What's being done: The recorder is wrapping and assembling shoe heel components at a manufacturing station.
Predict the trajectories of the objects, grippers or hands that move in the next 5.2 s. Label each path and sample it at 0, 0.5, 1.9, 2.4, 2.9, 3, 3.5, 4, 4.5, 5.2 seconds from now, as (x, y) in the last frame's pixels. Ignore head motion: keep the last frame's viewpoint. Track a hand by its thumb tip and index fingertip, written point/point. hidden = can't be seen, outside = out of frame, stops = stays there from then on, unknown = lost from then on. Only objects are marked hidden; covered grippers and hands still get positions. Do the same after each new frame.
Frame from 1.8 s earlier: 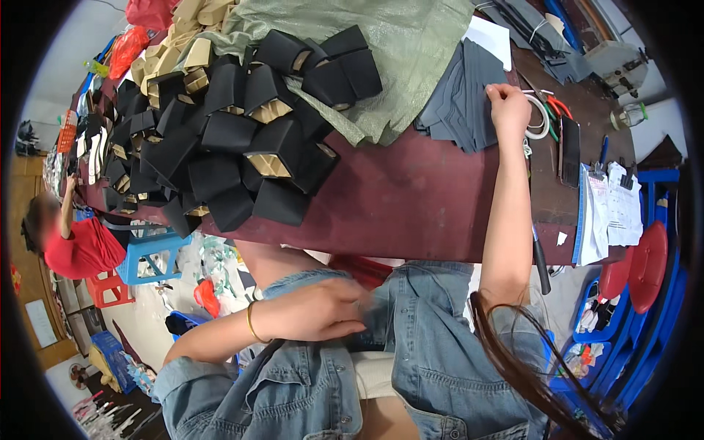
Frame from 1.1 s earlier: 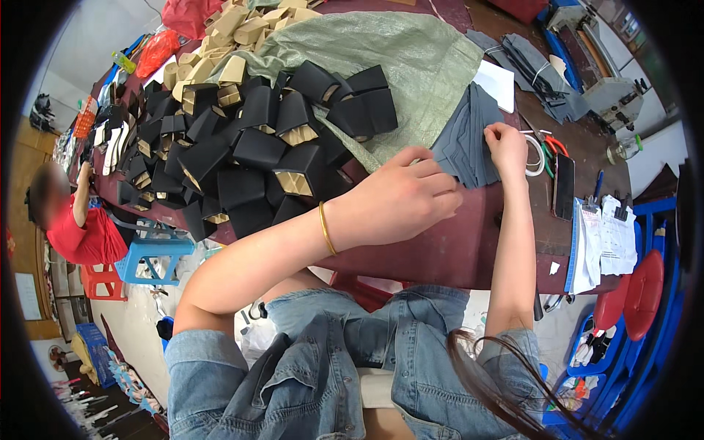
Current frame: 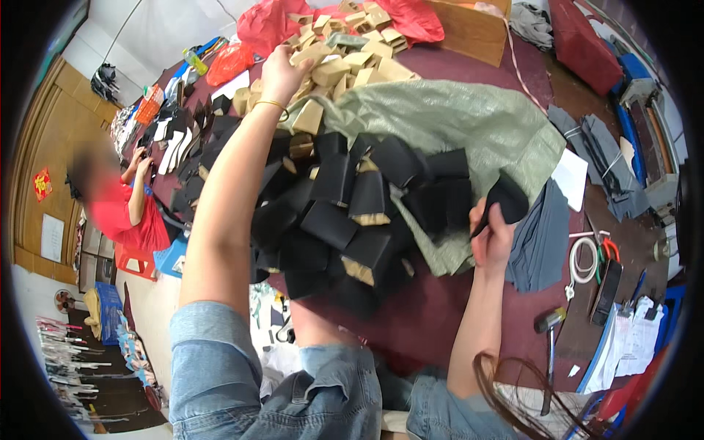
black fabric heel cover: (504, 200) (483, 208) (511, 280) (513, 297) (448, 324) (502, 303) (467, 314) (470, 317) (459, 334) (468, 324)
beige plastic heel block: (308, 55) (296, 36) (433, 323) (413, 347) (409, 308) (413, 317) (405, 318) (409, 318) (407, 312) (431, 336)
left hand: (317, 61)/(296, 50) (283, 25)/(305, 34) (413, 348)/(428, 309) (410, 353)/(425, 322) (416, 317)/(411, 284) (408, 307)/(412, 291) (357, 286)/(409, 287) (437, 342)/(407, 285) (410, 351)/(407, 280) (405, 368)/(414, 292)
right hand: (496, 206)/(496, 196) (497, 210)/(480, 196) (510, 321)/(458, 290) (528, 323)/(517, 289) (440, 336)/(450, 312) (461, 320)/(463, 306) (443, 321)/(458, 305) (488, 321)/(501, 297) (514, 311)/(507, 309) (496, 306)/(488, 306)

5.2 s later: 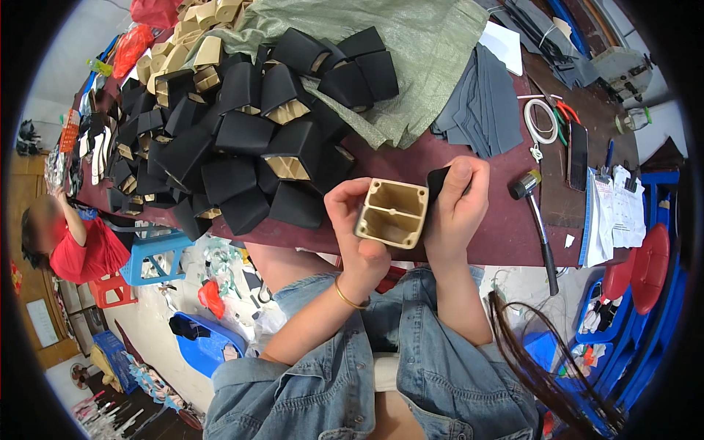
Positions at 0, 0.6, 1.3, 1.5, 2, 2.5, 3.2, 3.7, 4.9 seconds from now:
black fabric heel cover: (433, 192) (411, 239) (409, 208) (410, 210) (425, 232) (405, 242) (398, 248) (419, 234) (403, 201)
beige plastic heel block: (393, 213) (386, 221) (407, 216) (410, 215) (423, 232) (398, 213) (390, 231) (402, 227) (410, 206)
left hand: (373, 256)/(358, 174) (381, 259)/(402, 191) (394, 237)/(385, 222) (393, 234)/(383, 220) (410, 259)/(424, 221) (399, 224)/(386, 186) (366, 213)/(401, 208) (374, 192)/(406, 200) (411, 211)/(410, 176)
right hand: (457, 159)/(449, 166) (405, 164)/(414, 189) (410, 228)/(419, 222) (409, 229)/(417, 224) (423, 251)/(428, 182) (416, 218)/(398, 181) (382, 277)/(380, 192) (394, 250)/(410, 197) (427, 192)/(426, 189)

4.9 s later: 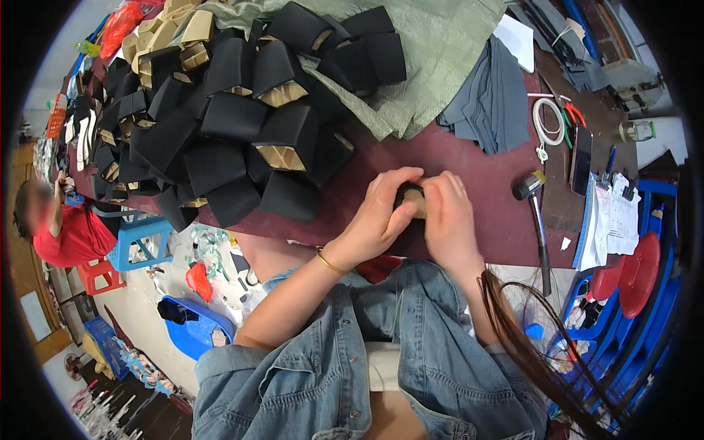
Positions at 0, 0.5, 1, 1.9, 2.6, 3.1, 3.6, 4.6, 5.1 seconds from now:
black fabric heel cover: (405, 196) (406, 197) (445, 65) (416, 29) stops
beige plastic heel block: (412, 202) (413, 204) (455, 74) (416, 29) stops
black fabric heel cover: hidden hidden hidden hidden (417, 52) (449, 45) (427, 58) (507, 102) (490, 202)
beige plastic heel block: hidden hidden hidden hidden hidden hidden hidden (380, 136) (387, 197)
green woven sack: (435, 46) (435, 46) (435, 46) (435, 46) (435, 46) (429, 10) (442, 16) stops
left hand: (412, 206)/(413, 169) (418, 216)/(399, 152) (395, 210)/(392, 147) (441, 210)/(453, 171) (342, 12)/(328, 11) (371, 28)/(352, 25) outside (314, 121)/(348, 86) (309, 165)/(379, 156)
right hand: (430, 187)/(429, 184) (418, 223)/(414, 193) (439, 86)/(477, 56) (486, 128)/(491, 124) (434, 44)/(415, 28) (453, 55)/(430, 47) (443, 48)/(419, 33) (492, 105)/(462, 81) (443, 202)/(449, 188)

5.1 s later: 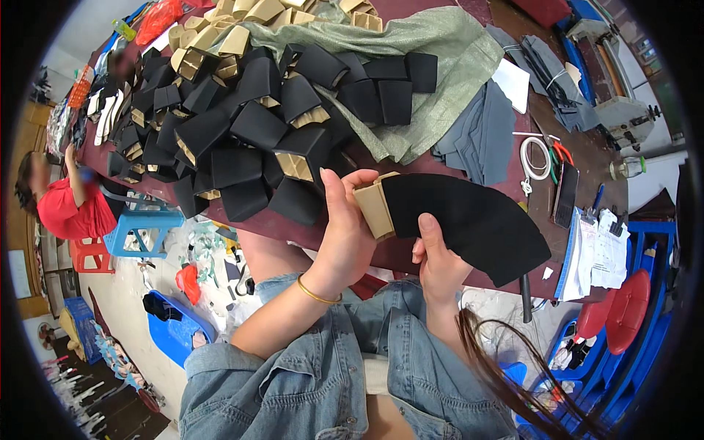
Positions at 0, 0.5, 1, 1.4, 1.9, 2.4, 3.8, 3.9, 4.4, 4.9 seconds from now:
black fabric heel cover: (468, 218) (459, 217) (429, 218) (415, 225) (437, 202) (409, 231) (399, 221) (396, 224) (411, 230) (396, 254)
beige plastic heel block: (380, 207) (371, 211) (357, 204) (376, 205) (402, 222) (381, 214) (398, 222) (396, 224) (394, 213) (394, 225)
left hand: (319, 170)/(377, 174) (329, 175)/(370, 176) (394, 239)/(357, 172) (374, 249)/(370, 174) (328, 233)/(393, 163) (395, 249)/(385, 180) (397, 233)/(401, 193) (397, 240)/(406, 204) (393, 226)/(388, 187) (394, 235)/(389, 199)
right hand: (426, 215)/(433, 204) (418, 214)/(425, 205) (479, 227)/(480, 200) (473, 171)/(458, 180) (450, 171)/(440, 182) (418, 168)/(432, 188) (415, 227)/(425, 222) (414, 221)/(428, 217) (392, 250)/(417, 205) (413, 218)/(396, 195)

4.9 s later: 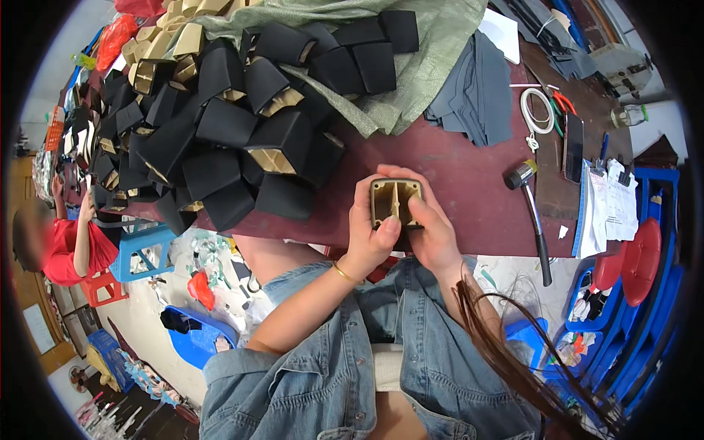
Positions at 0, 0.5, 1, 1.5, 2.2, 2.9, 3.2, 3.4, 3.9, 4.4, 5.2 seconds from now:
black fabric heel cover: (403, 236) (395, 219) (381, 235) (421, 214) (410, 197) (416, 190) (413, 187) (411, 184) (290, 28) (234, 58) (234, 58)
beige plastic heel block: (396, 205) (389, 210) (384, 218) (412, 210) (414, 177) (417, 193) (419, 193) (420, 193) (298, 34) (232, 58) (232, 58)
left hand: (398, 217)/(386, 176) (379, 198)/(392, 183) (339, 185)/(385, 186) (411, 194)/(397, 163) (403, 168)/(416, 153) (418, 197)/(413, 154) (418, 204)/(403, 145) (407, 206)/(398, 137) (401, 195)/(391, 141) (362, 254)/(364, 244) (471, 275)/(474, 268)
right hand: (416, 196)/(393, 171) (375, 248)/(384, 185) (365, 255)/(368, 186) (412, 230)/(419, 177) (426, 180)/(421, 140) (425, 171)/(429, 172) (416, 192)/(406, 175) (412, 214)/(414, 169) (297, 80)/(320, 1) (375, 198)/(376, 192) (373, 209)/(371, 196)

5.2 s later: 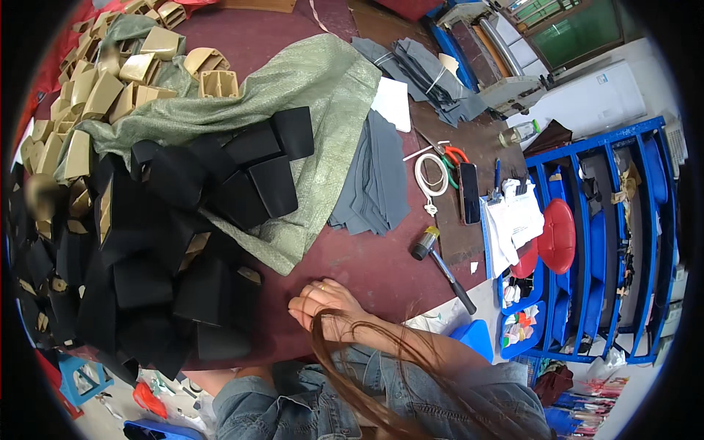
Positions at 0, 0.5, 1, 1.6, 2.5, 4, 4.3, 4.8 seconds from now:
black fabric heel cover: hidden hidden (268, 393) (436, 215) (352, 131) (370, 317) (352, 310) (348, 374)
beige plastic heel block: hidden hidden hidden hidden hidden (293, 351) (291, 351) (324, 374)
left hand: (400, 326)/(401, 319) (299, 375)/(300, 368) (235, 405)/(236, 403) (161, 228)/(171, 195) unknown
right hand: (298, 314)/(293, 304) (295, 381)/(278, 355) (341, 359)/(342, 355) (412, 238)/(414, 199) (331, 123)/(315, 125) (321, 342)/(321, 319) (425, 285)/(428, 264) (321, 349)/(319, 344)

